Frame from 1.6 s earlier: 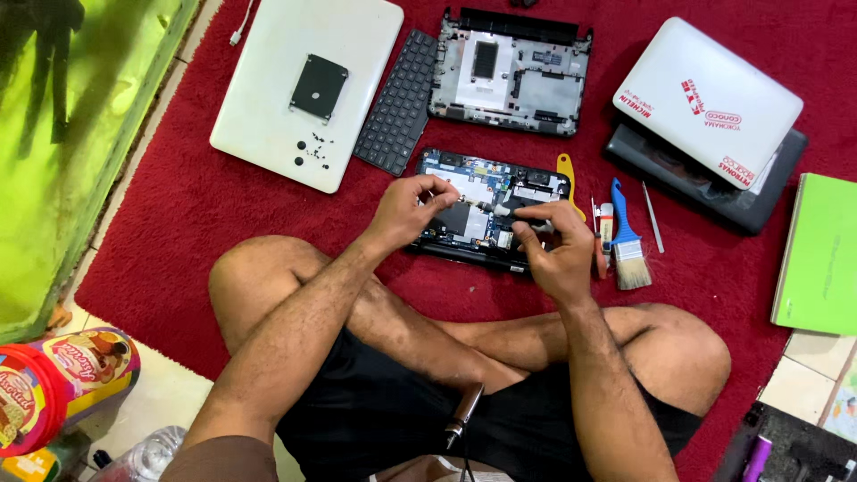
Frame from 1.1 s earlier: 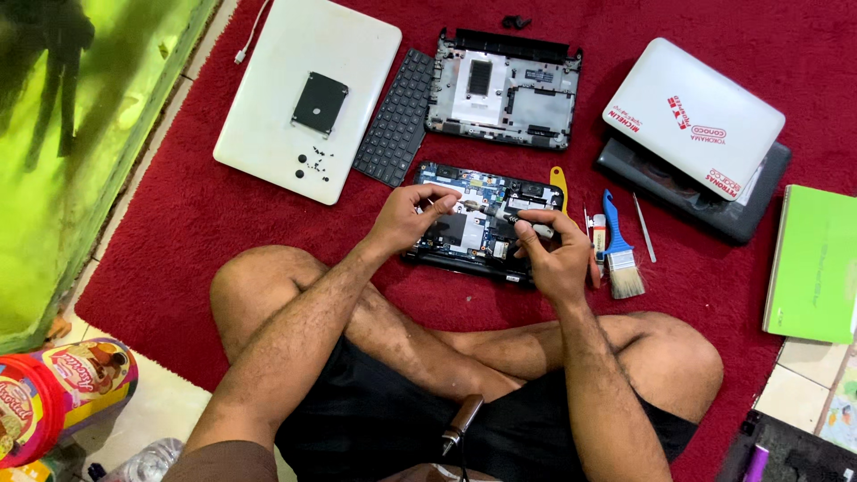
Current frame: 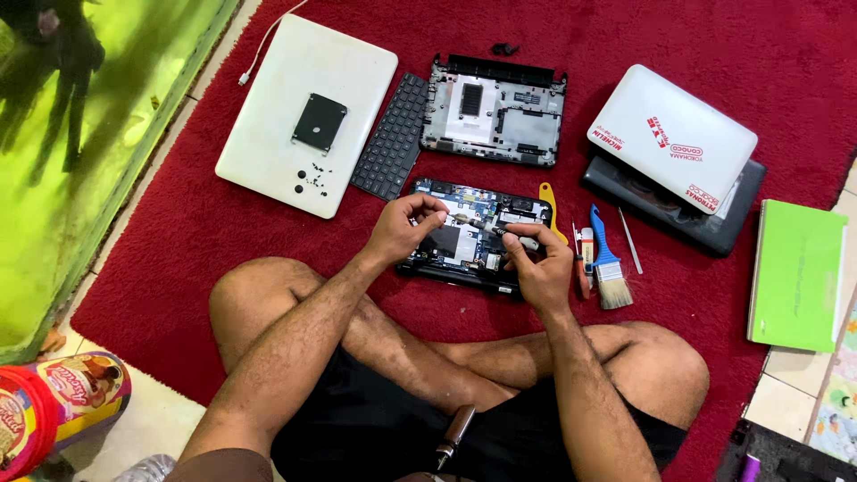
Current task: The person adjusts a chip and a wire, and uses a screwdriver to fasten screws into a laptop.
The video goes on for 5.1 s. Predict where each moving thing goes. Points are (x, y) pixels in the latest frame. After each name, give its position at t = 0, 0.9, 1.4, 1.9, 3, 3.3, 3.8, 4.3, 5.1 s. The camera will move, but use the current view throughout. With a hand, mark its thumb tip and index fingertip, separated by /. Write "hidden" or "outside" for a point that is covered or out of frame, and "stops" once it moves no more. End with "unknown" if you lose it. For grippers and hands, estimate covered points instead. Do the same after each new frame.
black and silver screwdriver: (506, 234) (521, 229) (524, 227) (562, 216) (536, 266) (513, 268) (513, 270) (503, 267) (507, 267)
left hand: (446, 215)/(445, 211) (415, 210)/(412, 209) (410, 244)/(397, 242) (448, 270)/(458, 229) (470, 276)/(494, 263) (474, 275)/(494, 264) (473, 277)/(492, 269) (470, 282)/(490, 272) (479, 287)/(486, 276)
right hand: (508, 233)/(511, 225) (530, 227)/(531, 226) (525, 228)/(537, 222) (560, 215)/(576, 211) (529, 266)/(541, 260) (513, 270)/(511, 269) (518, 276)/(506, 254) (507, 266)/(510, 268) (507, 273)/(507, 253)

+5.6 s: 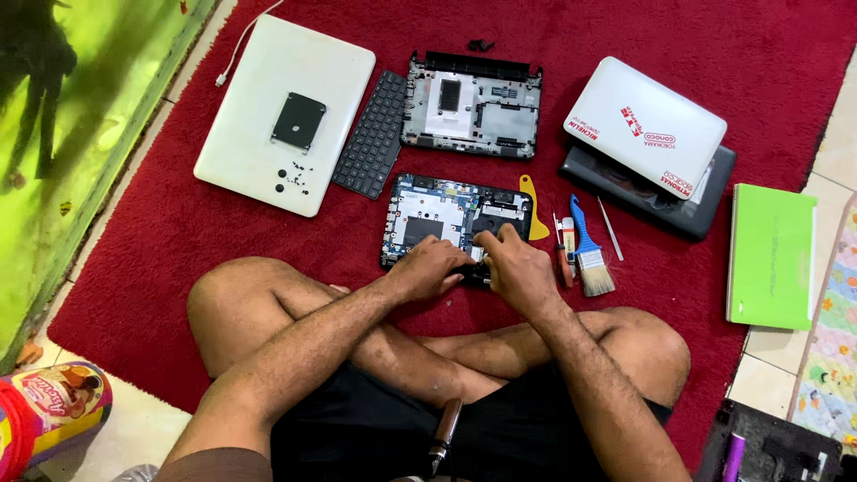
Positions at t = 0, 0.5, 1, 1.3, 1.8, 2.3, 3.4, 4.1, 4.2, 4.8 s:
black and silver screwdriver: (487, 254) (487, 259) (506, 252) (489, 257) (498, 253) (497, 255) (501, 249) stops
left hand: (461, 279)/(468, 268) (461, 276)/(469, 267) (462, 263)/(469, 255) (464, 261)/(466, 258) (464, 268)/(460, 266) (465, 263)/(464, 261) (478, 253)/(477, 252) (477, 250)/(477, 247) stops
right hand: (488, 259)/(480, 240) (493, 261)/(483, 246) (496, 265)/(492, 251) (478, 266)/(479, 257) (488, 260)/(494, 256) (484, 265)/(490, 261) (490, 256)/(494, 252) stops

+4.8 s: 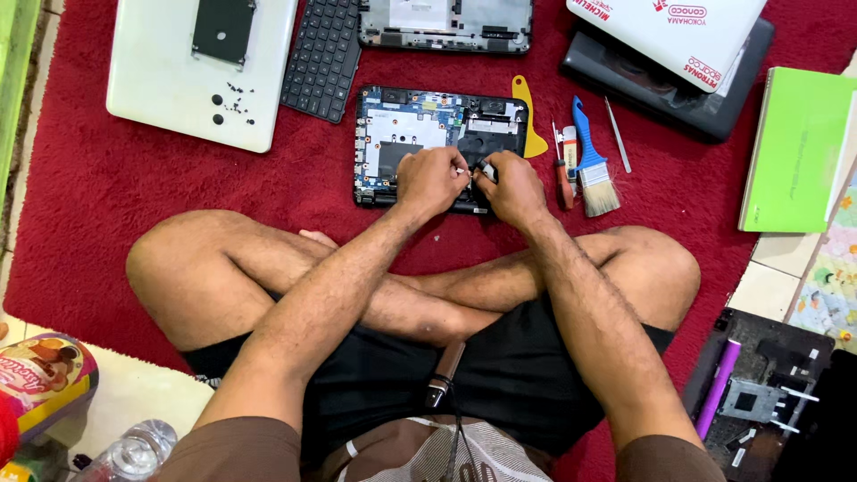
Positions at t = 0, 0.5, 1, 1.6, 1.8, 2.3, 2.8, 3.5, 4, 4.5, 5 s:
black and silver screwdriver: (487, 170) (487, 172) (494, 173) (466, 198) stops
left hand: (466, 174)/(464, 171) (467, 174)/(465, 172) (442, 190)/(441, 192) (437, 193)/(437, 199) (431, 188)/(432, 186) (431, 192)/(431, 193) (435, 194)/(431, 192) (448, 188)/(445, 184) (438, 186)/(443, 183) (436, 195)/(438, 192) (437, 195)/(435, 194)
right hand: (477, 176)/(483, 172) (476, 179)/(482, 172) (475, 187)/(483, 177) (453, 205)/(456, 196) (448, 200)/(457, 195) (444, 199)/(462, 202) (449, 203)/(460, 199) stops

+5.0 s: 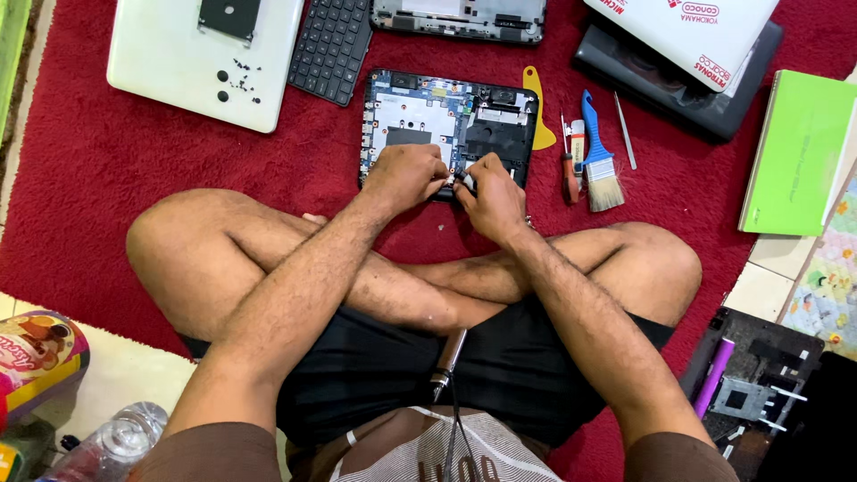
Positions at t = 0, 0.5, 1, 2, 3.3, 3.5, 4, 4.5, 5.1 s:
black and silver screwdriver: (467, 181) (468, 183) (468, 184) (508, 181) (499, 163) (494, 169) (495, 167) (490, 163) (509, 158)
left hand: (442, 183)/(439, 182) (443, 178)/(440, 179) (444, 181)/(439, 179) (442, 174)/(439, 175) (450, 182)/(451, 179) (449, 187)/(448, 185) (457, 193)/(457, 188) (455, 192)/(455, 185) (455, 197)/(461, 191)
right hand: (457, 190)/(463, 186) (457, 192)/(466, 187) (456, 190)/(465, 184) (461, 185)/(461, 187) (482, 175)/(487, 167) (478, 183)/(484, 176) (480, 183)/(487, 175) (476, 181)/(484, 176) (488, 176)/(495, 166)

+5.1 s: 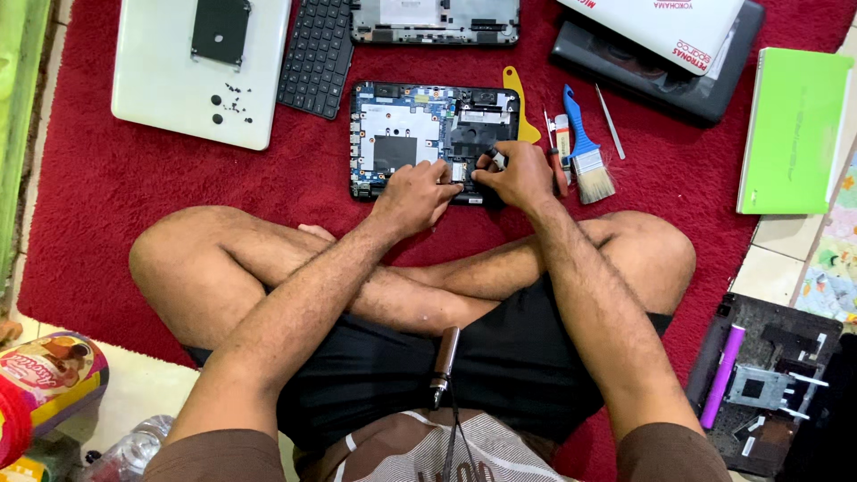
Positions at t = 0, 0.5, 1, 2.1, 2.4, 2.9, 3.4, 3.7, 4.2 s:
black and silver screwdriver: (497, 158) (486, 164) (488, 165) (494, 157) (495, 156) (412, 172) (412, 161) (449, 144) (499, 132)
left hand: (447, 200)/(453, 193) (448, 198)/(455, 193) (450, 194)/(456, 190) (363, 141)/(365, 140) (368, 186)/(352, 184) (387, 175)/(353, 161) (385, 176)/(356, 163) (362, 182)/(353, 178) (320, 141)/(322, 139)
right hand: (478, 177)/(484, 167) (471, 176)/(475, 168) (472, 180)/(476, 171) (483, 161)/(482, 153) (484, 160)/(483, 150) (404, 180)/(407, 170) (401, 174)/(405, 168) (427, 149)/(429, 148) (491, 129)/(495, 120)

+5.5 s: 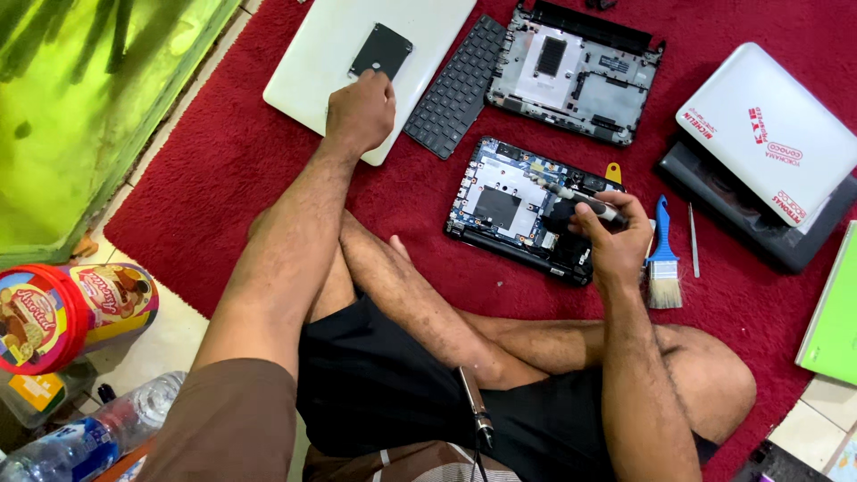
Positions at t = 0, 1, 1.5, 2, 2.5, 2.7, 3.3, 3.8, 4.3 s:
black and silver screwdriver: (584, 201) (532, 208) (527, 203) (536, 206) (530, 206) (530, 204) (481, 218) (469, 219) (448, 215)
left hand: (390, 95)/(387, 97) (473, 203)/(471, 201) (466, 198)/(464, 197) (471, 195)/(468, 193) (474, 208)/(471, 207) (474, 181)/(470, 189) (453, 211)/(450, 208) stops
right hand: (581, 205)/(598, 200) (543, 208)/(564, 204) (532, 203)/(554, 195) (538, 202)/(560, 196) (529, 206)/(559, 189) (533, 204)/(559, 188) (475, 222)/(479, 210) (467, 228)/(465, 215) (445, 221)/(448, 214)

